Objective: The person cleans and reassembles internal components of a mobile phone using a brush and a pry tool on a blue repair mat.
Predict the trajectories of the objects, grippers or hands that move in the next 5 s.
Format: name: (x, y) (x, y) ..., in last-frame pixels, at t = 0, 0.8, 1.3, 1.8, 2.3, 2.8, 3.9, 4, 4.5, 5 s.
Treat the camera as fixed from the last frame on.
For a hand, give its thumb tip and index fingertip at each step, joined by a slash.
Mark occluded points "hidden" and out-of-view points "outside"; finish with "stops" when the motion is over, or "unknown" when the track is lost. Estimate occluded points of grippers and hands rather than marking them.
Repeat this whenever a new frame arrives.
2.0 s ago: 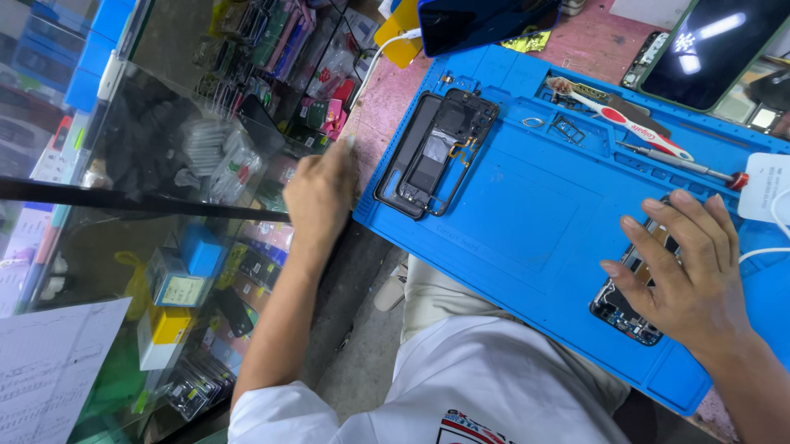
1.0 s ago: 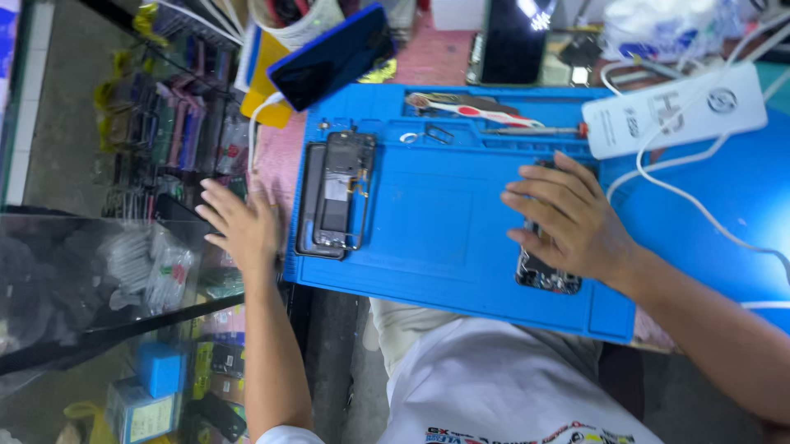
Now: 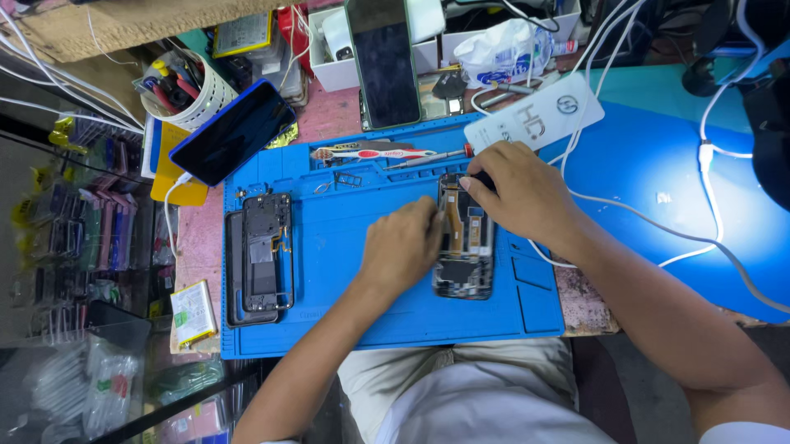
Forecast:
opened phone chassis: (464, 237) (382, 168) (417, 256) (420, 246) (420, 246) (420, 246) (420, 233) stops
flat metal pry tool: (385, 146) (385, 146) (385, 146) (385, 146) (378, 150) (497, 181) (455, 212) (456, 211) (443, 209) (441, 214)
short orange flex cable: (475, 231) (371, 178) (397, 205) (421, 229) stops
left hand: (443, 213)/(429, 218) (329, 143)/(410, 131) (431, 244)/(451, 226) (370, 143)/(376, 136) (363, 138)/(362, 131) (428, 261)/(412, 233) (453, 290)/(424, 243) stops
right hand: (465, 185)/(476, 170) (425, 213)/(450, 202) (489, 138)/(486, 129) (473, 155)/(473, 149) (474, 167)/(475, 150) (491, 187)/(475, 196) (436, 220)/(434, 207) (440, 217)/(443, 213) (425, 213)/(436, 218) (423, 218)/(436, 221)

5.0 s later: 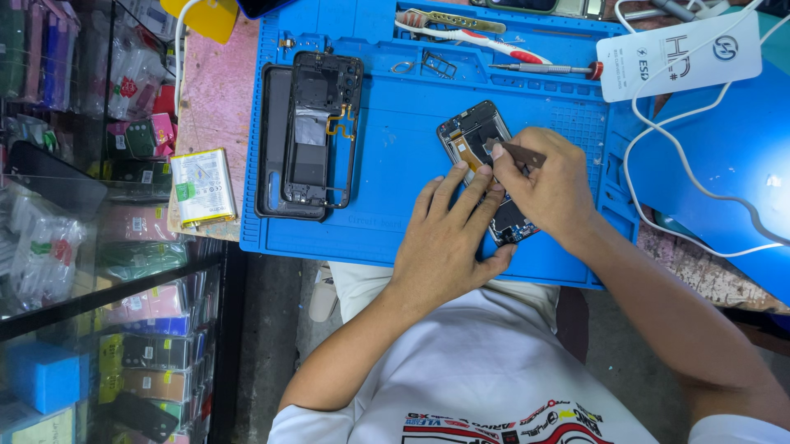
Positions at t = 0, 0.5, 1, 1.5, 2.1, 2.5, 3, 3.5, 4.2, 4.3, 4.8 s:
flat metal pry tool: (517, 153) (528, 169) (520, 172) (530, 186) (538, 196) (542, 202) (535, 159) (535, 157) (542, 160) stops
left hand: (512, 248)/(495, 187) (512, 249)/(495, 187) (511, 251)/(495, 194) (512, 251)/(494, 201) (510, 254)/(494, 200) (511, 253)/(491, 203) stops
right hand: (496, 152)/(509, 160) (508, 161)/(521, 171) (503, 166)/(517, 175) (508, 180)/(524, 186) (514, 192)/(531, 199) (521, 198)/(534, 203) (509, 154)/(517, 157) (508, 152)/(518, 160) (517, 154)/(528, 164) stops

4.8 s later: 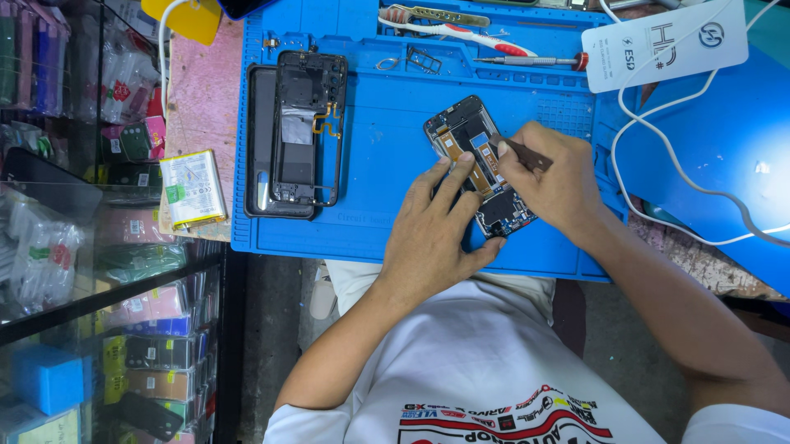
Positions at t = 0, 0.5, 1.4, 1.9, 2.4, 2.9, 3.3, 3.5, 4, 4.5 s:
opened phone chassis: (479, 165) (478, 165) (479, 165) (479, 165) (480, 165) (482, 166) (483, 166) (483, 164) (483, 161) (471, 143)
flat metal pry tool: (523, 153) (522, 164) (525, 160) (533, 173) (541, 179) (542, 177) (542, 176) (537, 174) (556, 49) (554, 33)
left hand: (498, 243)/(477, 199) (497, 244)/(476, 200) (499, 244)/(476, 201) (498, 243)/(478, 197) (496, 242)/(477, 200) (496, 243)/(476, 199) (498, 243)/(477, 202) (496, 240)/(477, 196) (491, 239)/(470, 181) (486, 228)/(451, 152)
right hand: (503, 147)/(517, 154) (506, 158)/(521, 164) (506, 153)/(522, 160) (512, 169)/(532, 178) (520, 176)/(537, 183) (521, 178)/(534, 183) (523, 180)/(534, 182) (521, 177)/(535, 175) (571, 84)/(584, 38) (490, 130)/(485, 139)

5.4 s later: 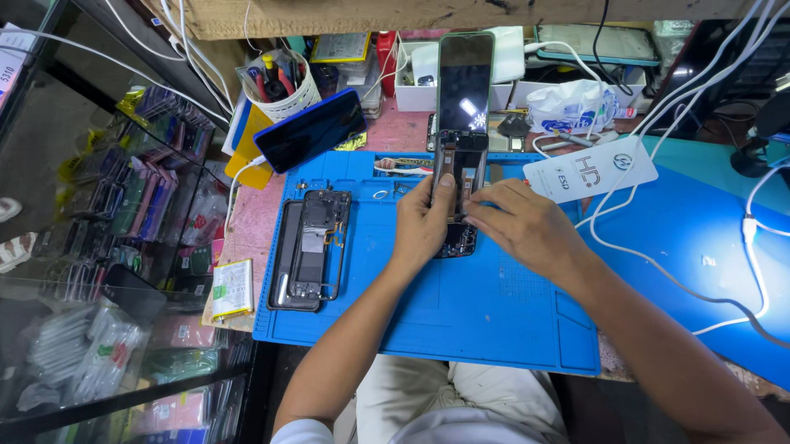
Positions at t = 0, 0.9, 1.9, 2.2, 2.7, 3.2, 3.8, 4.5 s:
opened phone chassis: (458, 195) (473, 213) (472, 204) (478, 206) (473, 204) (482, 220) (470, 213) (483, 222)
short orange flex cable: (468, 187) (479, 218) (481, 202) (488, 207) (485, 201) (490, 222) (481, 212) (490, 224)
left hand: (450, 178)/(462, 178) (465, 198)/(470, 204) (473, 218)/(477, 198) (476, 221)/(481, 196) (471, 204)/(477, 198) (477, 218)/(484, 204) (465, 212)/(475, 198) (475, 226)/(480, 199)
right hand: (476, 226)/(469, 211) (487, 211)/(491, 202) (482, 225)/(486, 216) (492, 210)/(500, 206) (472, 236)/(484, 208) (544, 174)/(553, 170) (564, 188)/(577, 183) (496, 210)/(495, 199)

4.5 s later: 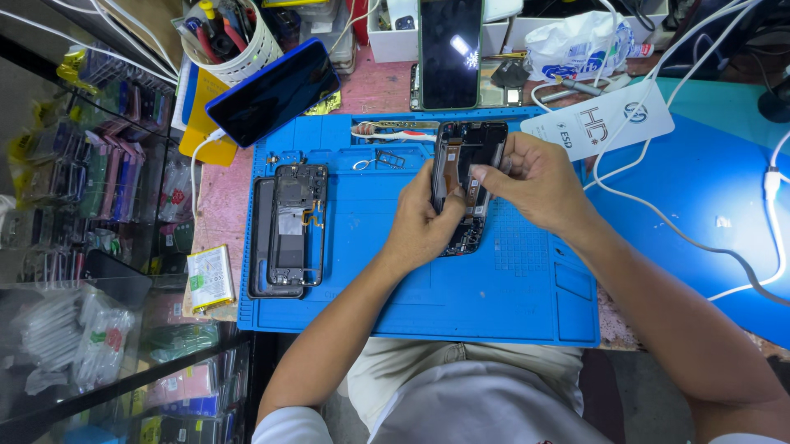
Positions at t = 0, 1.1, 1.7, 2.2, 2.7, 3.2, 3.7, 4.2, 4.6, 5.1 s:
opened phone chassis: (465, 187) (442, 178) (444, 183) (438, 187) (451, 192) (453, 193) (418, 171) (432, 182) stops
short orange flex cable: (474, 190) (454, 175) (455, 180) (450, 184) (464, 188) (464, 188) (430, 166) (443, 178) stops
left hand: (458, 192)/(461, 163) (438, 175)/(444, 161) (440, 176)/(450, 165) (439, 179)/(448, 164) (452, 185)/(454, 164) (454, 184)/(454, 166) (414, 164)/(413, 141) (430, 171)/(433, 159) (438, 172)/(445, 159) (435, 172)/(443, 161)
right hand: (479, 172)/(477, 161) (514, 130)/(523, 109) (494, 150)/(498, 133) (462, 176)/(461, 160) (467, 175)/(464, 159) (477, 167)/(481, 165) (539, 119)/(560, 120) (465, 209)/(460, 197) (456, 220)/(452, 209) (456, 216)/(455, 205)

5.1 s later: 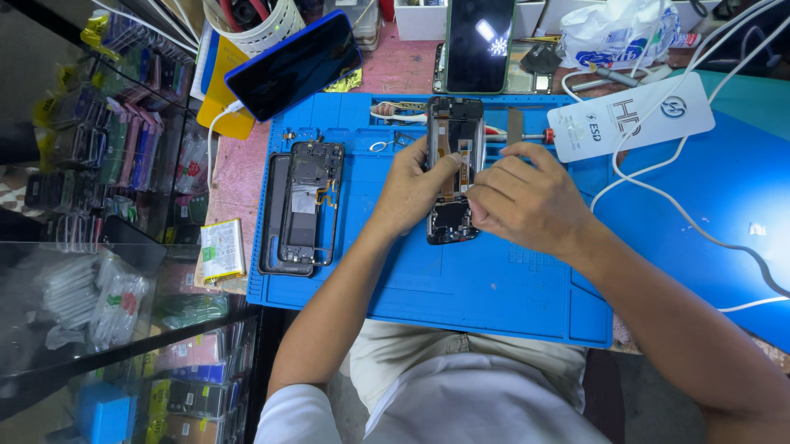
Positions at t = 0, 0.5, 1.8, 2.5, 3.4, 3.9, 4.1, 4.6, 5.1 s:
opened phone chassis: (454, 170) (462, 178) (444, 169) (446, 154) (456, 199) stops
short orange flex cable: (464, 169) (474, 175) (607, 62) hidden (267, 118) stops
left hand: (457, 157)/(465, 146) (466, 169)/(472, 163) (444, 157)/(453, 150) (455, 143)/(454, 121) (271, 175)/(273, 145) (386, 312)/(390, 324) (402, 310)/(405, 321) (391, 318)/(393, 328) (431, 297)/(410, 262)
right hand: (474, 204)/(475, 193) (483, 208)/(489, 200) (621, 74)/(614, 81) (494, 160)/(479, 147) (523, 314)/(533, 315) (576, 336)/(584, 341) (573, 330)/(578, 337) (580, 340)/(580, 342) (551, 256)/(551, 242)

